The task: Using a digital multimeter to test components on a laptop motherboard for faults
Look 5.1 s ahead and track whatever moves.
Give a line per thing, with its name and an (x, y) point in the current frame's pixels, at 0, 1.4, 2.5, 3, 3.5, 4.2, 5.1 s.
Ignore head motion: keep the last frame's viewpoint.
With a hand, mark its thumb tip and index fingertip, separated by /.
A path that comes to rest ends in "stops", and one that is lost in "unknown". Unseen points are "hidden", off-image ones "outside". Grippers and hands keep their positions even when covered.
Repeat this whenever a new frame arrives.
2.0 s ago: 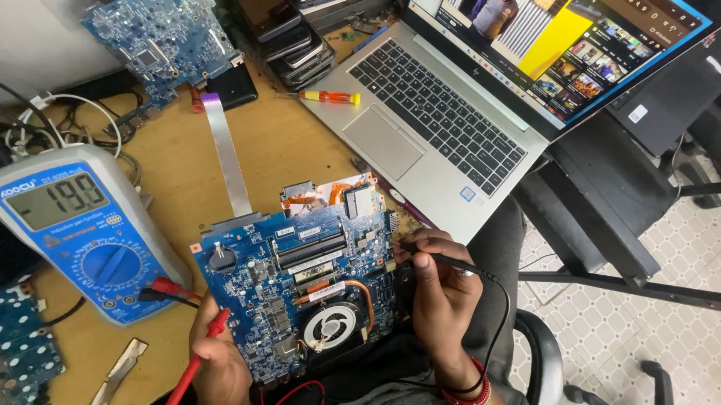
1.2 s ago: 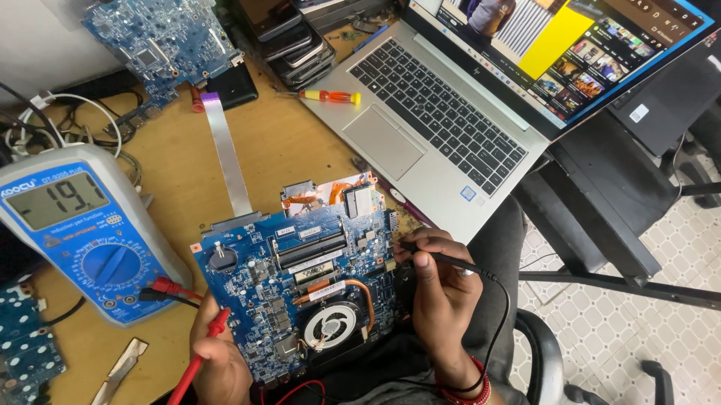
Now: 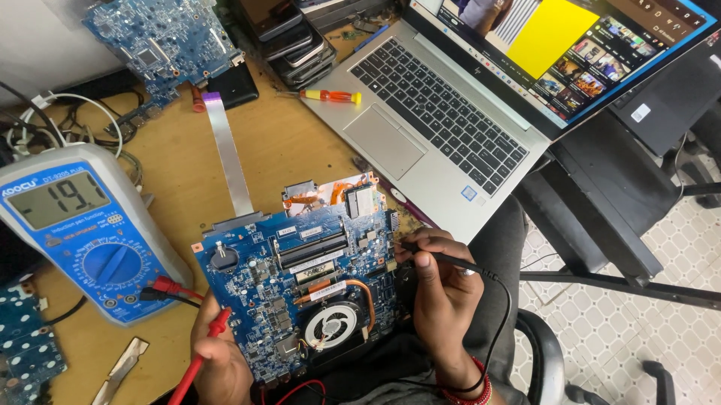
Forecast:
blue laptop motherboard with fan: (303, 280) (305, 282) (316, 286) (317, 281) (317, 282) (306, 295) (304, 302)
red multimeter probe: (198, 360) (202, 360) (207, 384) (207, 378) (205, 374) (167, 363) (162, 369)
black multimeter probe: (447, 259) (449, 250) (454, 249) (459, 247) (458, 246) (488, 283) (481, 288)
left hand: (198, 350)/(215, 272) (201, 353)/(216, 268) (217, 356)/(250, 259) (215, 350)/(250, 256) (215, 347)/(256, 250) (173, 357)/(196, 298) (162, 360)/(195, 308)
right hand: (422, 255)/(423, 250) (426, 248)/(423, 240) (430, 245)/(429, 241) (434, 243)/(433, 238) (434, 242)/(432, 236) (460, 280)/(456, 268) (453, 285)/(452, 273)

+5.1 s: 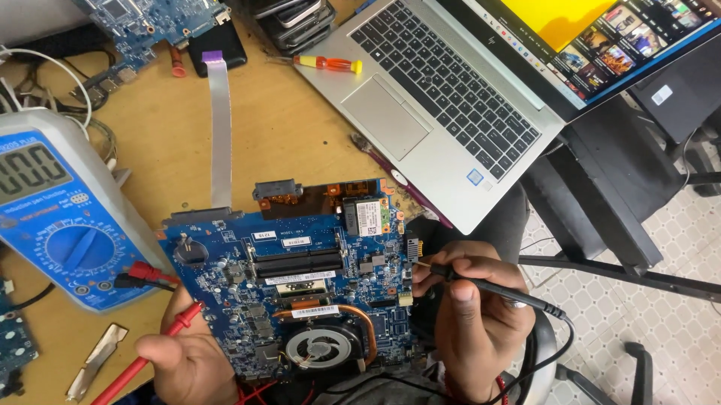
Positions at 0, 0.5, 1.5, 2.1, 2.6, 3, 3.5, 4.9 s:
blue laptop motherboard with fan: (297, 287) (298, 283) (323, 279) (305, 282) stops
red multimeter probe: (146, 357) (147, 357) (168, 357) (154, 363) (152, 363) (152, 362) (156, 363) (160, 367)
black multimeter probe: (492, 288) (499, 284) (496, 285) (486, 282) (487, 283) (486, 281) (488, 280) (483, 275)
left hand: (145, 348)/(181, 292) (150, 345)/(193, 273) (183, 336)/(209, 277) (162, 352)/(193, 290) (159, 352)/(192, 283) (163, 349)/(193, 285) (161, 350)/(197, 272) (161, 359)/(213, 261)
right hand: (461, 284)/(461, 270) (473, 284)/(463, 275) (455, 275)/(453, 272) (451, 279)/(451, 273) (451, 281)/(450, 275) (452, 281)/(452, 273) (457, 275)/(455, 265) (449, 268)/(449, 260)

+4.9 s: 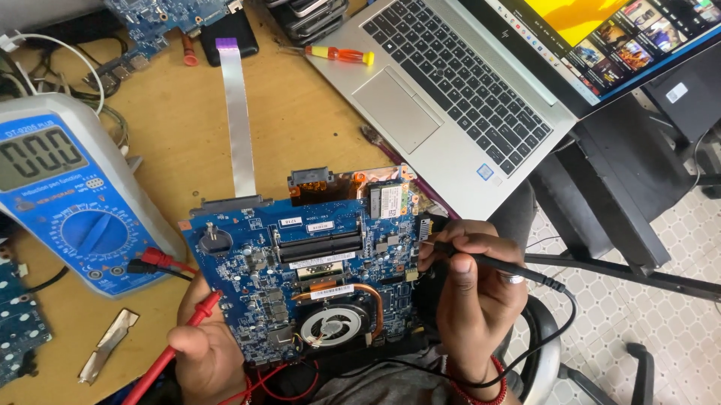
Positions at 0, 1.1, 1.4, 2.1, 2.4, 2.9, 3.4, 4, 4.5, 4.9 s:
left hand: (174, 340)/(223, 248) (177, 337)/(224, 244) (177, 337)/(228, 247) (177, 337)/(224, 247) (182, 340)/(206, 275) (189, 339)/(237, 250) (183, 348)/(209, 269) (175, 346)/(221, 250) (177, 345)/(228, 250) (177, 343)/(219, 252)

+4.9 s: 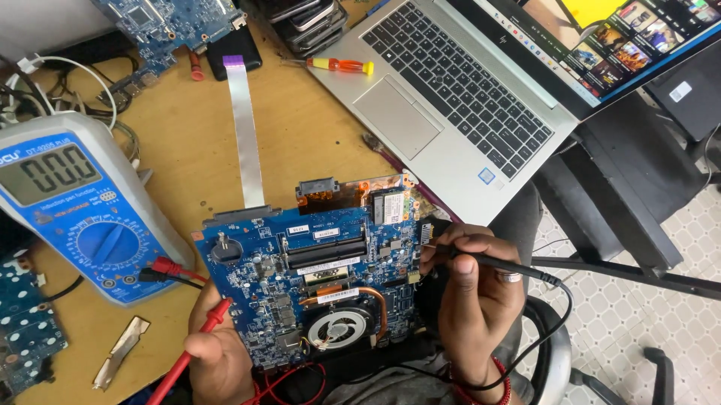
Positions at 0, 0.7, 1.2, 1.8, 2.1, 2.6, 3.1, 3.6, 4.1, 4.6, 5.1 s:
left hand: (189, 345)/(228, 258) (191, 346)/(235, 256) (190, 347)/(236, 256) (191, 346)/(236, 255) (191, 349)/(229, 255) (191, 348)/(236, 256) (191, 348)/(235, 256) (192, 348)/(236, 257) (192, 348)/(233, 259) (192, 348)/(228, 259) (195, 347)/(218, 272)

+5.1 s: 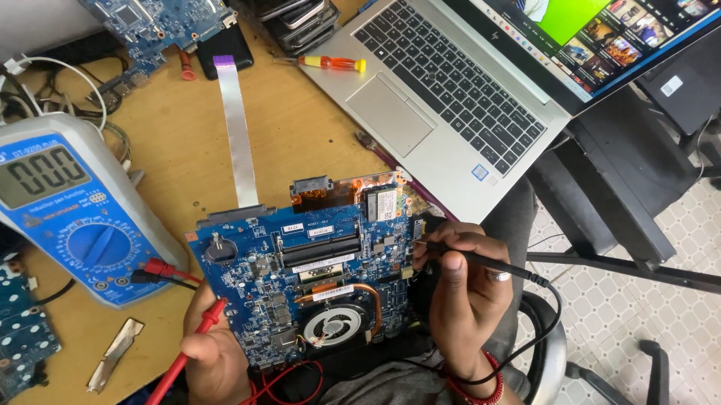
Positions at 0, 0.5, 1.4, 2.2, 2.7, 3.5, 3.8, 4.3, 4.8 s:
black multimeter probe: (484, 261) (484, 261) (484, 260) (484, 258) (484, 258) (493, 268) (493, 268) (492, 271) (479, 277)
left hand: (190, 347)/(213, 272) (186, 347)/(228, 258) (186, 346)/(231, 259) (186, 348)/(226, 255) (186, 348)/(226, 256) (182, 338)/(213, 261) (184, 342)/(204, 277) (184, 336)/(204, 280) (182, 336)/(209, 261)

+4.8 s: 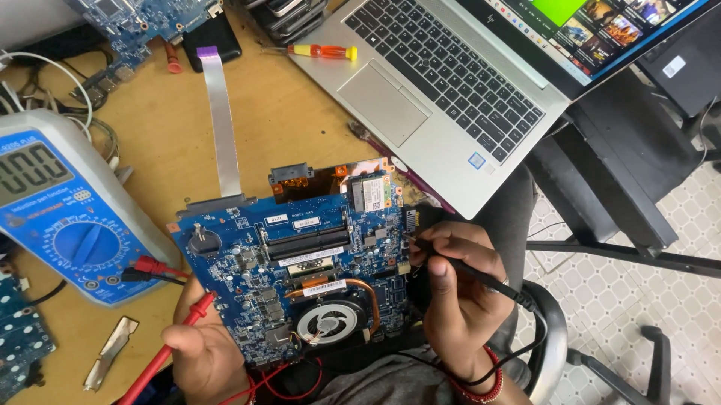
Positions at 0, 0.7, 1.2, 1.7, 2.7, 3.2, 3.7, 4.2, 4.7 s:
red multimeter probe: (167, 349) (167, 350) (168, 350) (182, 355) (176, 353) (170, 353) (170, 354) (163, 351) (162, 351)
left hand: (172, 339)/(200, 260) (169, 338)/(205, 259) (177, 338)/(198, 282) (190, 336)/(217, 264) (184, 342)/(204, 278) (177, 341)/(199, 267) (175, 339)/(205, 261) (165, 343)/(202, 249) (171, 342)/(197, 277)
right hand: (442, 260)/(439, 252) (439, 259)/(440, 251) (439, 260)/(438, 250) (441, 258)/(443, 251) (441, 258)/(442, 249) (438, 259)/(437, 249) (437, 262)/(438, 252) (442, 269)/(442, 265) (442, 273)/(442, 267)

